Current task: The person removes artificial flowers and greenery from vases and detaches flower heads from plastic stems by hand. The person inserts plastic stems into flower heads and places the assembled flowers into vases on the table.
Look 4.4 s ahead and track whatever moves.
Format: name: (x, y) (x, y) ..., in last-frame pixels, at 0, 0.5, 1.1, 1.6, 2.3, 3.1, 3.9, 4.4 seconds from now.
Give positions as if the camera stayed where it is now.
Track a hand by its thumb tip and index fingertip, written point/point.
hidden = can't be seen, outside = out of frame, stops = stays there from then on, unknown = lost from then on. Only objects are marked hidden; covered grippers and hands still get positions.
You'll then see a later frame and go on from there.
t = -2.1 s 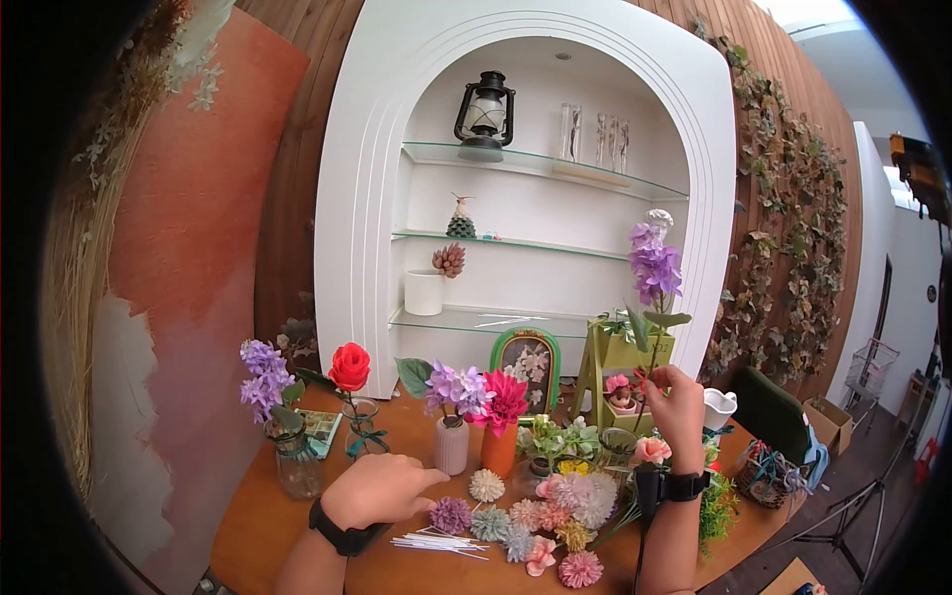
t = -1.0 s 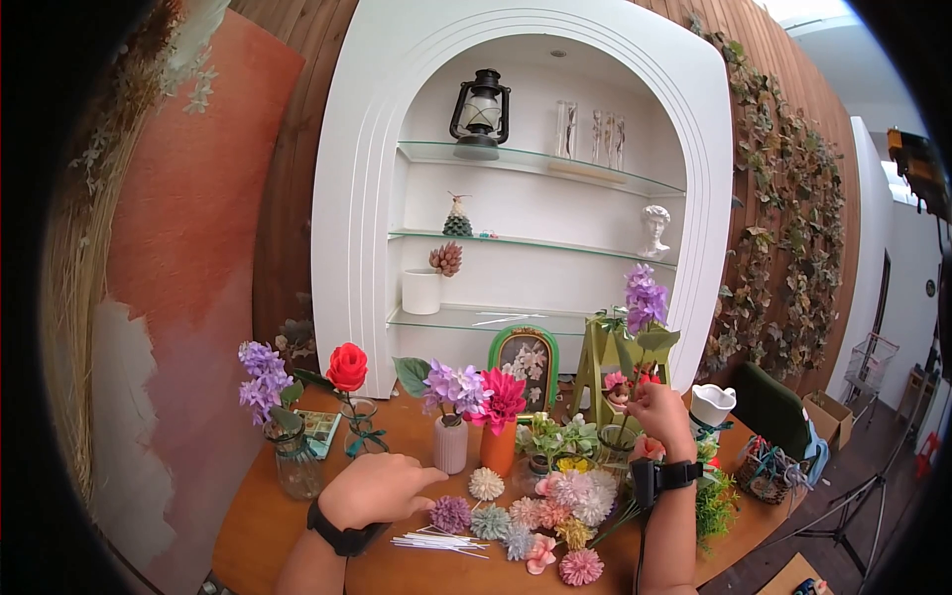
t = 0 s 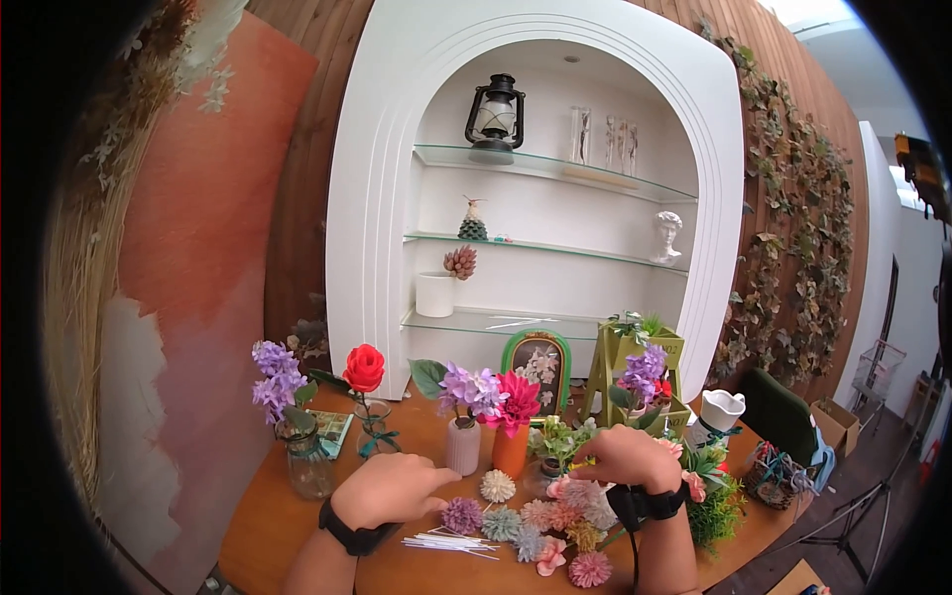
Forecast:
white rose bunch with leaves: (559, 440) (559, 440) (565, 426) (575, 385) (528, 323) (547, 291) (483, 342) (562, 404)
left hand: (443, 507)/(451, 478) (443, 508)/(453, 479) (445, 508)/(452, 478) (443, 508)/(453, 479) (445, 508)/(455, 479) (459, 494)/(464, 473) (484, 470)/(513, 431) (475, 465)/(494, 450)
right hand: (575, 477)/(579, 469) (555, 466)/(555, 465) (555, 466)/(563, 464) (565, 442)/(568, 436) (579, 411)/(576, 396) (566, 422)/(565, 409) (525, 476)/(523, 448) (547, 450)/(601, 354)

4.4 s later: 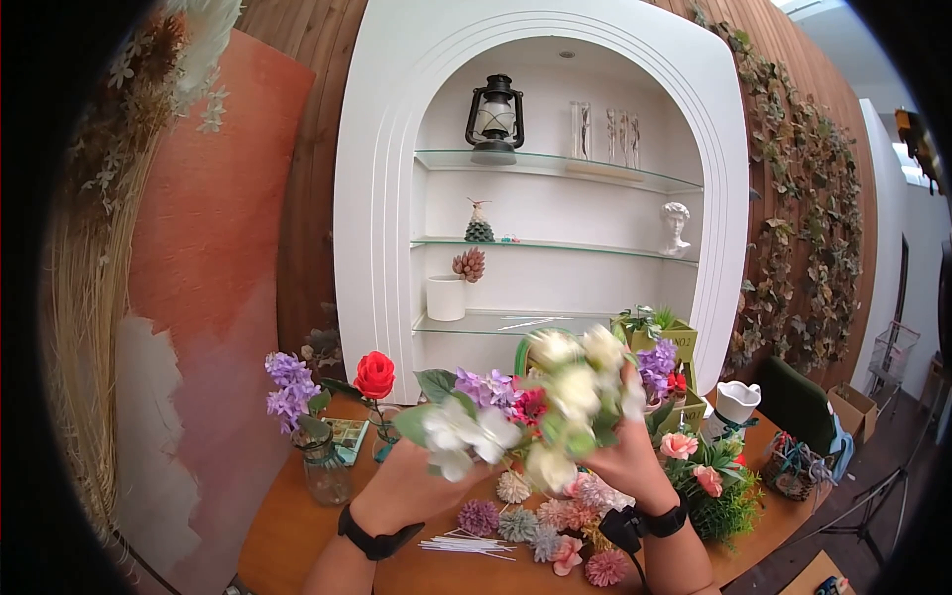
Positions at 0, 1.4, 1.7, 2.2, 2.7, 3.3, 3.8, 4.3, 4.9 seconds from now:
white rose bunch with leaves: (543, 409) (647, 369) (637, 367) (645, 371) (662, 371) (701, 381) (590, 370) (454, 330) (389, 379)
left hand: (485, 467)/(503, 451) (487, 483)/(490, 474) (489, 483)/(488, 473) (505, 594)/(498, 575) outside outside outside outside outside
right hand: (556, 450)/(609, 351) (683, 358)/(702, 340) (675, 359)/(695, 342) (684, 357)/(705, 336) (709, 360)/(729, 331) (702, 422)/(706, 401) (637, 350)/(622, 324) (475, 310)/(490, 290) (446, 324)/(469, 283)

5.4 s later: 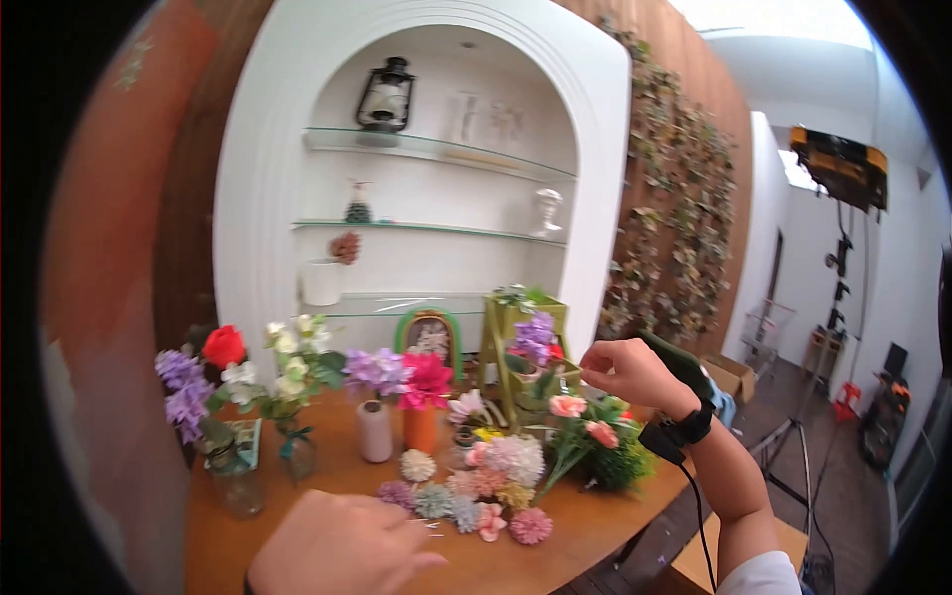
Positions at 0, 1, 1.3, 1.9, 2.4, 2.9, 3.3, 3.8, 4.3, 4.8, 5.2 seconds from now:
bushy green foliage bunch: (617, 458) (622, 456) (648, 441) (657, 307) (623, 335) stops
pink rose bouquet with leaves: (582, 427) (582, 427) (582, 427) (582, 427) (582, 427) (582, 427) (621, 461) (637, 437) (606, 416) (508, 380) (443, 331)
left hand: (432, 560)/(412, 549) (412, 519)/(399, 505) (410, 526)/(397, 510) (410, 522)/(396, 505) (410, 520)/(396, 504) (416, 521)/(403, 503) (419, 523)/(407, 505) (419, 522)/(404, 503) (458, 504)/(460, 436) (401, 450)/(407, 415) (348, 407)/(340, 395)
right hand: (585, 376)/(588, 367) (625, 477)/(633, 454) (667, 462)/(673, 443) (668, 345)/(678, 330) (643, 358)/(647, 328) (625, 468)/(620, 424) (624, 486)/(619, 464) (654, 412)/(651, 402) (638, 394)/(633, 379) (531, 405)/(524, 367) (525, 404)/(547, 358)

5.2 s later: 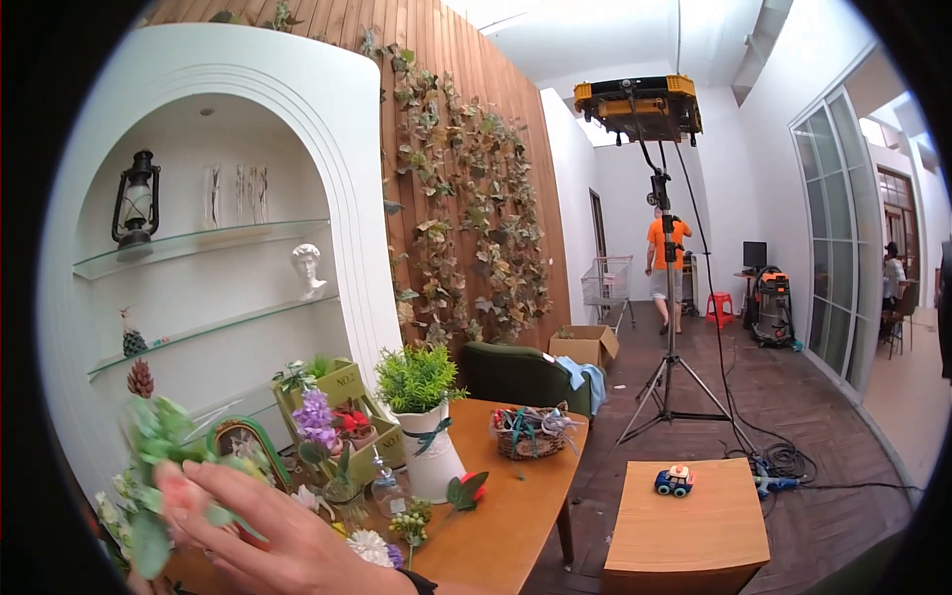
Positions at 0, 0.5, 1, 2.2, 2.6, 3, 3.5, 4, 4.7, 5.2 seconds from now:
pink rose bouquet with leaves: (176, 476) (146, 447) (209, 543) (130, 474) (178, 490) (194, 494) (217, 511) (216, 518) (278, 446) (352, 373)
left hand: (153, 569)/(148, 558) (172, 563)/(180, 552) outside/(176, 580) (198, 579)/(198, 563) (214, 592)/(216, 578) outside/(216, 581) outside/(216, 587) outside/(213, 574) (219, 590)/(209, 574) (219, 594)/(212, 581)
right hand: (219, 560)/(190, 518) (212, 573)/(228, 549) (244, 580)/(223, 558) (216, 572)/(209, 554) (221, 573)/(202, 541) (223, 586)/(209, 557) outside/(259, 583) outside/(234, 578) (271, 517)/(258, 499) (329, 425)/(331, 402)

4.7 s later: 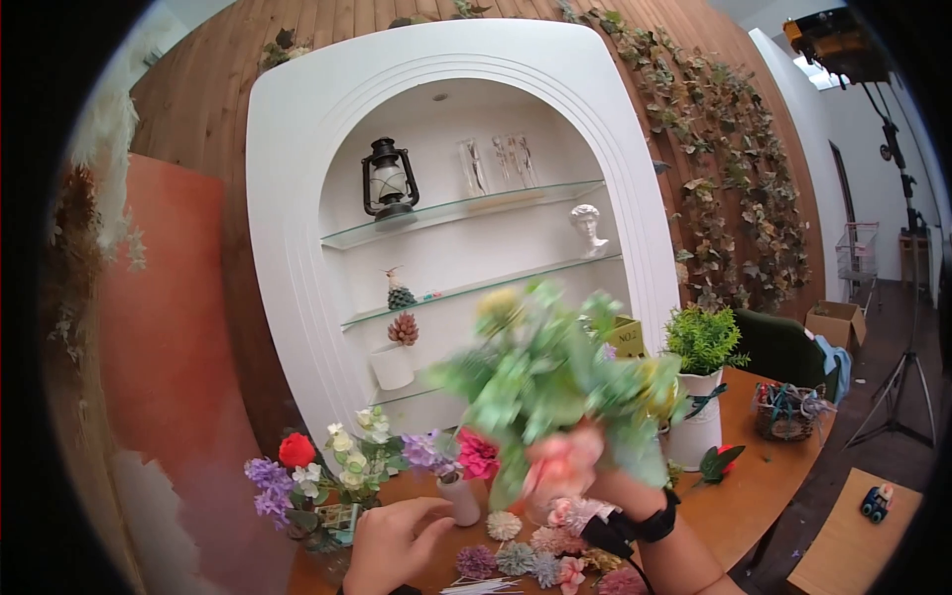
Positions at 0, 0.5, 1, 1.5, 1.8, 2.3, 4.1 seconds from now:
pink rose bouquet with leaves: (558, 394) (648, 328) (602, 384) (575, 413) stops
left hand: (450, 522)/(447, 506) (448, 525)/(447, 512) (451, 528)/(449, 518) (453, 529)/(450, 521) (452, 532)/(449, 522) outside outside
right hand: (533, 460)/(527, 442) (626, 377)/(633, 354) (621, 420)/(629, 404) (613, 424)/(624, 422) (551, 486)/(555, 486) (562, 488)/(556, 489) (561, 513)/(582, 492)

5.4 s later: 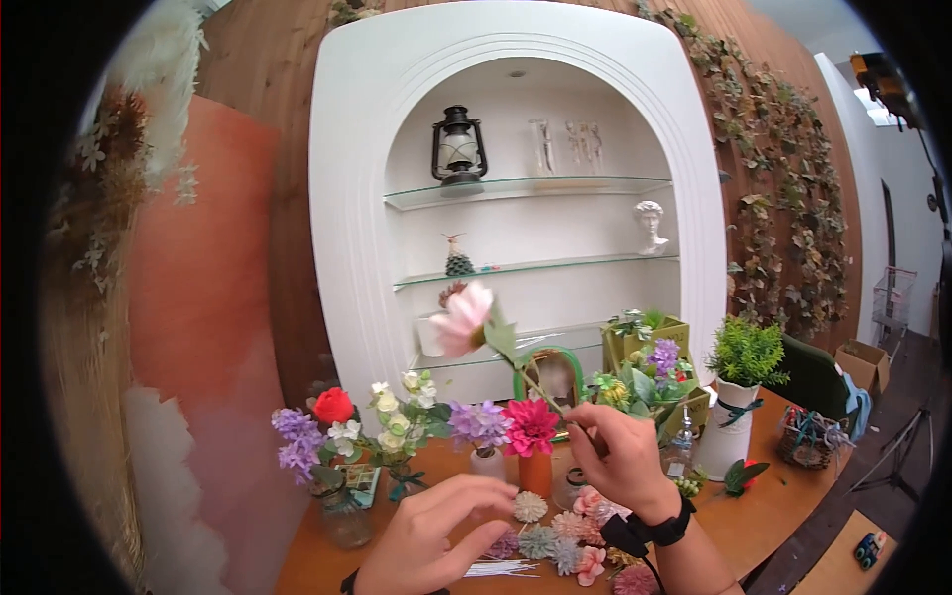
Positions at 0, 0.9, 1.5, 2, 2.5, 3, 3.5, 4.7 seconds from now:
pale pink dahlia with stem: (464, 318) (437, 463) (440, 426) (433, 420) (450, 442) (506, 470) (524, 500) (603, 410)
left hand: (508, 529)/(507, 500) (485, 492)/(480, 480) (477, 490)/(468, 474) (475, 495)/(467, 487) (479, 503)/(473, 487) (508, 519)/(501, 505) (515, 541)/(512, 520) (486, 493)/(472, 492)
right hand: (575, 434)/(572, 414) (518, 510)/(535, 500) (579, 472)/(589, 465) (786, 419)/(745, 435) (884, 466)/(844, 514) (585, 505)/(575, 424) (559, 524)/(534, 488) (620, 437)/(627, 408)

